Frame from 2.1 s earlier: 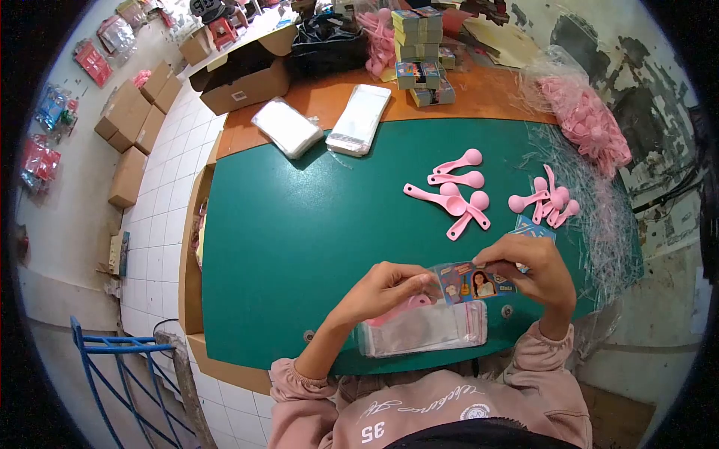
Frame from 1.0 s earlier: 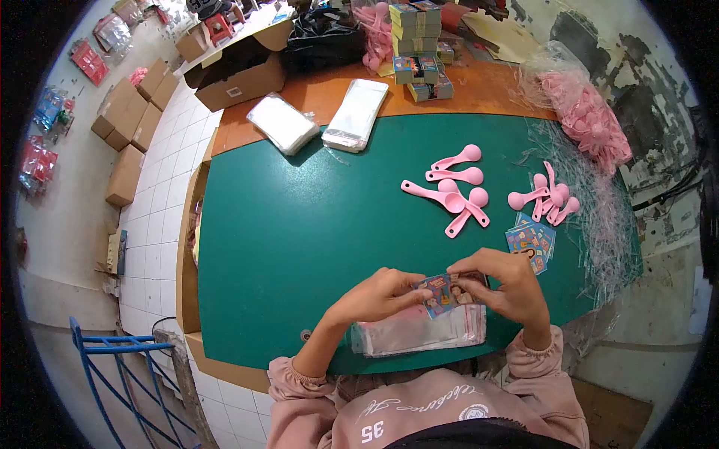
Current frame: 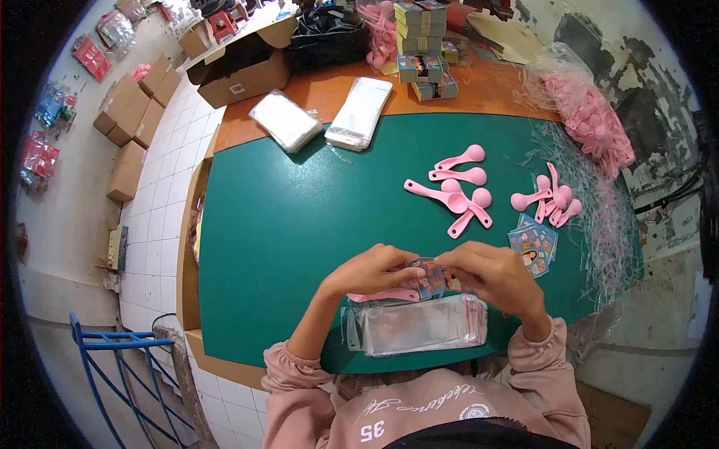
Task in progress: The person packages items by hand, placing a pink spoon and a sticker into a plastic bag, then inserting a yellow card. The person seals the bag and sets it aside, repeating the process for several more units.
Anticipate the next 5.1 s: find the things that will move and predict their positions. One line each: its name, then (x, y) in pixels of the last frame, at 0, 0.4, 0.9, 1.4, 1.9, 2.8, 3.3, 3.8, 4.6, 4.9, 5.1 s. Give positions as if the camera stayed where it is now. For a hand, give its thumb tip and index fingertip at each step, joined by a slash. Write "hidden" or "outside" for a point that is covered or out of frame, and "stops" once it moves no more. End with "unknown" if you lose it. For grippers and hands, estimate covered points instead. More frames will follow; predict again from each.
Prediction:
blue picture card with yellow back: (436, 278) (438, 278) (423, 277) (417, 264) (421, 221) (415, 226) (415, 231) (415, 232) (411, 227) stops
clear plastic bag: (407, 287) (409, 287) (412, 285) (424, 267) (431, 233) (417, 247) (416, 245) stops
pink plastic spoon: (384, 296) (388, 297) (394, 296) (415, 275) (424, 232) (430, 260) (427, 262) (424, 263) (425, 258) (421, 262) (420, 267)
left hand: (424, 275)/(417, 272) (426, 275)/(431, 265) (426, 275)/(436, 235) (395, 284)/(409, 230) (399, 254)/(383, 217) (404, 287)/(392, 250) (395, 282)/(395, 257) (399, 281)/(392, 247) (402, 292)/(412, 272) (390, 287)/(395, 255) (409, 277)/(422, 244)
right hand: (451, 274)/(443, 262) (440, 266)/(440, 250) (439, 273)/(441, 263) (447, 262)/(445, 251) (443, 255)/(442, 233) (428, 240)/(435, 217) (412, 305)/(414, 292) (420, 314)/(423, 301) (432, 268)/(428, 254) (427, 278)/(427, 264) (425, 283)/(424, 266)

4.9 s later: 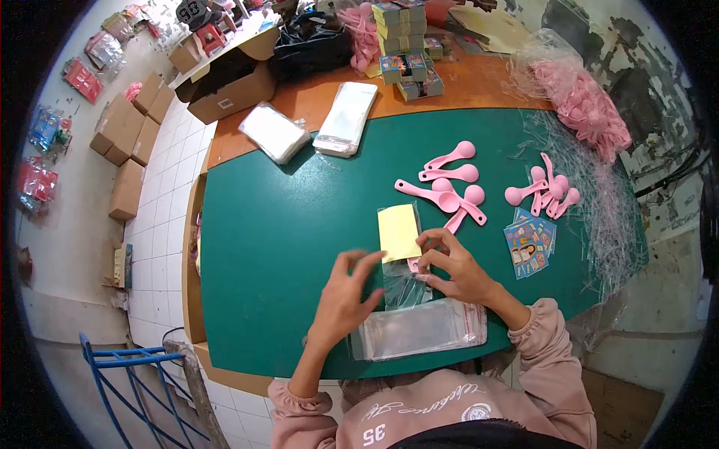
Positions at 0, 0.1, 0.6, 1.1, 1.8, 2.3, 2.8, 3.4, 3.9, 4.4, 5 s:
blue picture card with yellow back: (399, 231) (398, 227) (389, 219) (392, 223) (391, 225) (380, 230) hidden hidden hidden hidden hidden
clear plastic bag: (402, 253) (403, 250) (394, 242) (400, 247) (395, 231) (381, 235) hidden hidden hidden hidden hidden
pink plastic spoon: (413, 265) (413, 270) (409, 257) (412, 258) (414, 255) (396, 265) hidden hidden hidden hidden hidden
pink plastic spoon: (429, 195) (429, 195) (429, 195) (429, 195) (429, 195) (429, 195) (418, 196) (473, 252) (454, 265) (430, 282) (380, 296)
clear plastic bag: hidden hidden hidden hidden hidden hidden hidden (398, 305) (406, 296) (407, 303) (398, 275)
left hand: (385, 292)/(387, 260) (403, 280)/(413, 247) (401, 271)/(415, 242) (402, 272)/(409, 249) (391, 269)/(383, 268) (372, 267)/(372, 245) (188, 250)/(179, 247) (422, 300)/(418, 288) (411, 277)/(408, 263) (413, 281)/(420, 289) (395, 252)/(414, 258)
right hand: (421, 281)/(419, 266) (419, 286)/(417, 269) (424, 279)/(428, 268) (421, 277)/(423, 263) (422, 252)/(427, 251) (422, 253)/(415, 243) (422, 202)/(411, 177) (491, 233)/(489, 224) (479, 252)/(484, 239) (455, 262)/(462, 247) (540, 258)/(548, 246)

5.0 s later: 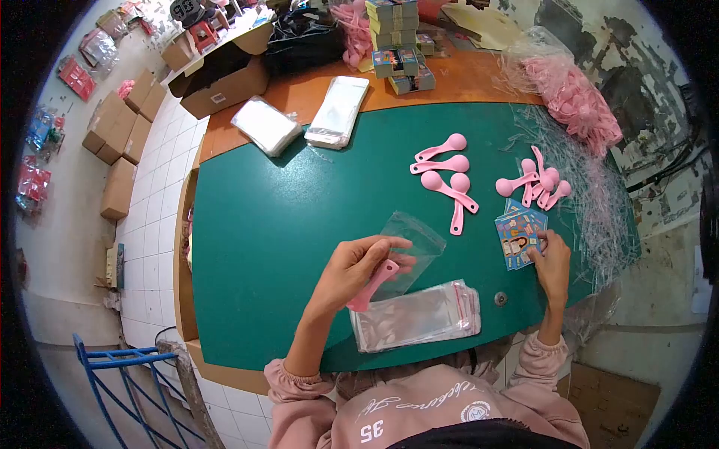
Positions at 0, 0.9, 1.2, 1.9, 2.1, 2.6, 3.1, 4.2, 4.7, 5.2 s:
pink plastic spoon: (373, 285) (387, 290) (394, 286) (386, 281) (383, 257) (398, 248) hidden (402, 243) (405, 247) (409, 251)
clear plastic bag: (391, 263) (407, 273) (408, 280) (402, 270) (395, 249) (403, 240) (389, 214) (390, 226) stops
blue picture card with yellow back: (518, 241) (468, 234) (449, 261) (401, 265) (387, 245) (396, 235) (388, 201) (387, 210) (381, 213) (386, 222)
left hand: (388, 239)/(406, 246) (413, 249)/(422, 261) (413, 256)/(417, 265) (405, 261)/(392, 204) (373, 267)/(369, 209) (371, 257)/(368, 208) (369, 258)/(360, 230) (380, 262)/(393, 240) (382, 266)/(382, 235) (382, 271)/(380, 264)
right hand: (532, 248)/(540, 236) (494, 219)/(489, 208) (462, 243)/(457, 232) (418, 259)/(413, 249) (418, 244)/(424, 237) (423, 234)/(431, 230) (396, 268)/(395, 254) (527, 193)/(524, 168) (409, 259)/(407, 245) (415, 252)/(417, 248)

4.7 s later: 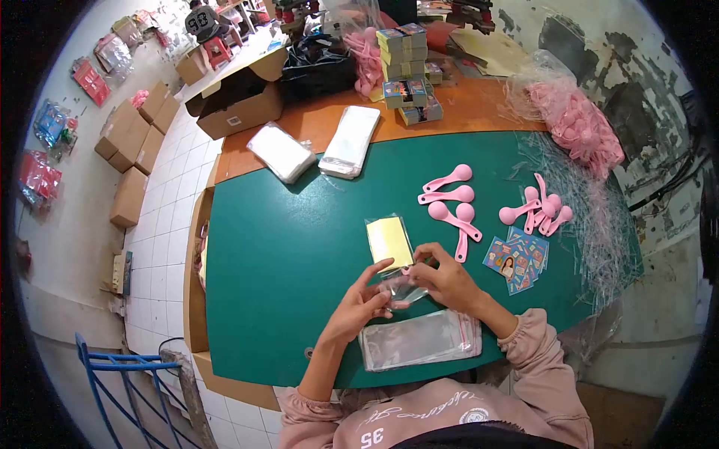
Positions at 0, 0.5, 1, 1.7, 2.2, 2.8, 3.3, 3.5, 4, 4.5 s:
clear plastic bag: (394, 256) (396, 255) (394, 256) (198, 276) hidden hidden hidden hidden hidden hidden
blue picture card with yellow back: (390, 242) (394, 251) (393, 252) (198, 275) hidden hidden hidden hidden hidden hidden
pink plastic spoon: (455, 221) (455, 221) (455, 221) (450, 219) (456, 247) (467, 282) (454, 291) (452, 296) (411, 334) (391, 330)
clear plastic bag: hidden hidden hidden hidden (417, 336) (408, 325) (411, 323) (412, 323) (411, 336) (400, 320)
left hand: (390, 292)/(390, 263) (390, 296)/(388, 289) (386, 285)/(380, 282) (195, 282)/(193, 277) (426, 319)/(427, 305) (418, 303)/(413, 296) (418, 305)/(422, 284) (420, 303)/(426, 281) (416, 304)/(431, 312) (402, 298)/(417, 289)
right hand: (415, 285)/(413, 273) (420, 279)/(423, 275) (421, 268)/(423, 265) (470, 235)/(471, 222) (479, 241)/(481, 230) (499, 271)/(505, 262) (477, 275)/(483, 260) (476, 274)/(486, 258) (442, 310)/(443, 296) (524, 263)/(528, 246)

